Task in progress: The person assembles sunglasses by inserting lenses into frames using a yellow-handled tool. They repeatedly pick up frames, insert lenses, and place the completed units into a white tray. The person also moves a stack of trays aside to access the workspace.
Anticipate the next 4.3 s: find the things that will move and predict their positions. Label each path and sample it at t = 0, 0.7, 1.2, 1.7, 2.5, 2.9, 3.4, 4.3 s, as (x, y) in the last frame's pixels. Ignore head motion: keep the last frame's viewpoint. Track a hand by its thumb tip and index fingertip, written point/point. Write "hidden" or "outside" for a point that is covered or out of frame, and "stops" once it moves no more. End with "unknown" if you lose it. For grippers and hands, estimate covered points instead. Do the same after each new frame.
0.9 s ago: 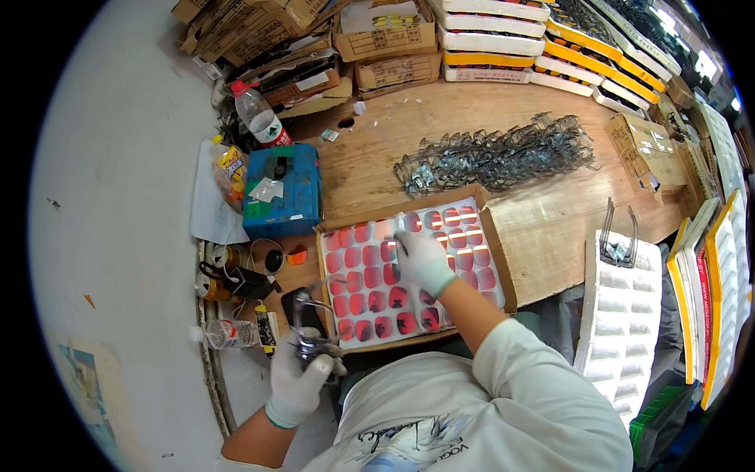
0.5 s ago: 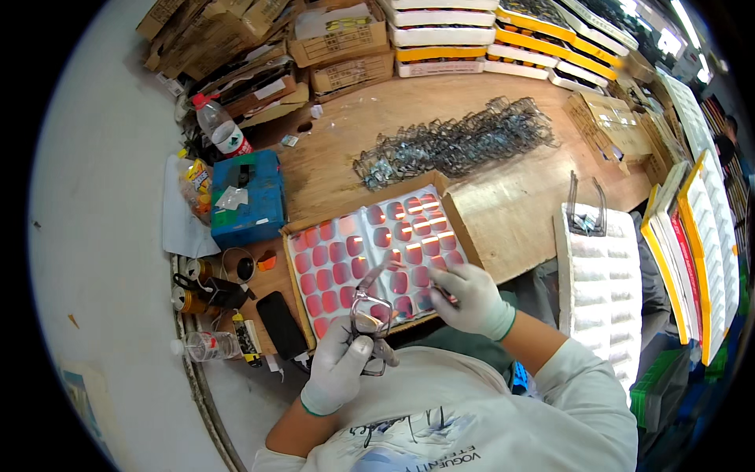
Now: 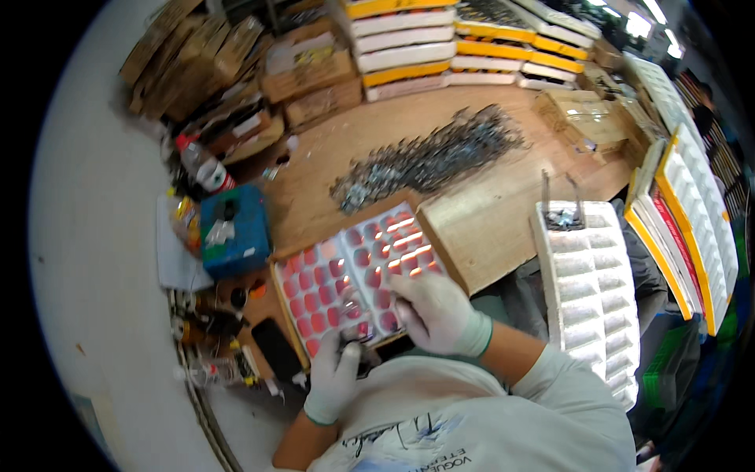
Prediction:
translucent sunglasses frame: (353, 328) (358, 318) (364, 324) (363, 338) (424, 283) (410, 294) (412, 302) (387, 336)
red mirrored lens: (401, 306) (361, 323) (364, 333) (367, 340) (436, 299) (418, 311) hidden hidden
red mirrored lens: hidden hidden hidden hidden hidden hidden (363, 297) (385, 342)
left hand: (355, 342)/(361, 335) (354, 332)/(362, 326) (360, 346)/(370, 343) (363, 353)/(363, 352) (358, 246)/(340, 242) (359, 241)/(342, 240) (377, 298)/(370, 293) (373, 344)/(382, 333)
right hand: (399, 307)/(389, 285) (375, 321)/(374, 304) (379, 331)/(380, 327) (390, 345)/(385, 334) (443, 309)/(435, 275) (424, 321)/(417, 266) (420, 324)/(412, 295) (398, 346)/(391, 349)

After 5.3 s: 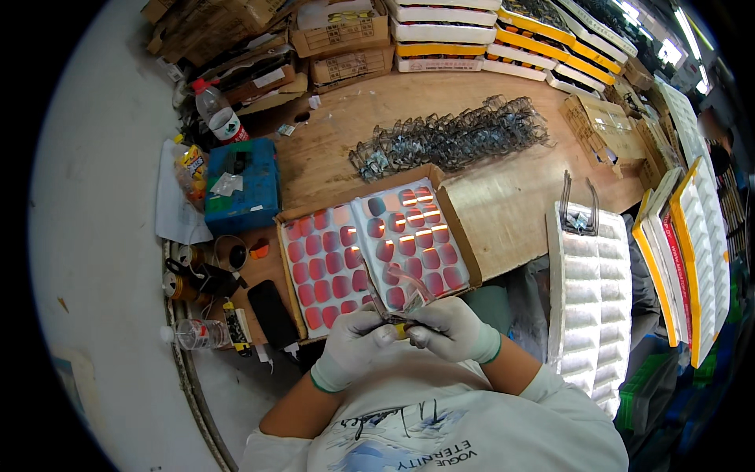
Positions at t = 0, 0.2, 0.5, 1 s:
translucent sunglasses frame: (399, 321) (401, 318) (410, 314) (429, 288)
red mirrored lens: (399, 330) (402, 325) (406, 319) (421, 293)
left hand: (395, 329)/(402, 324) (397, 330)/(398, 322) (410, 330)/(403, 322) (429, 302)/(425, 292)
right hand: (412, 335)/(407, 326) (411, 337)/(405, 329) (421, 331)/(415, 321) (441, 299)/(439, 291)

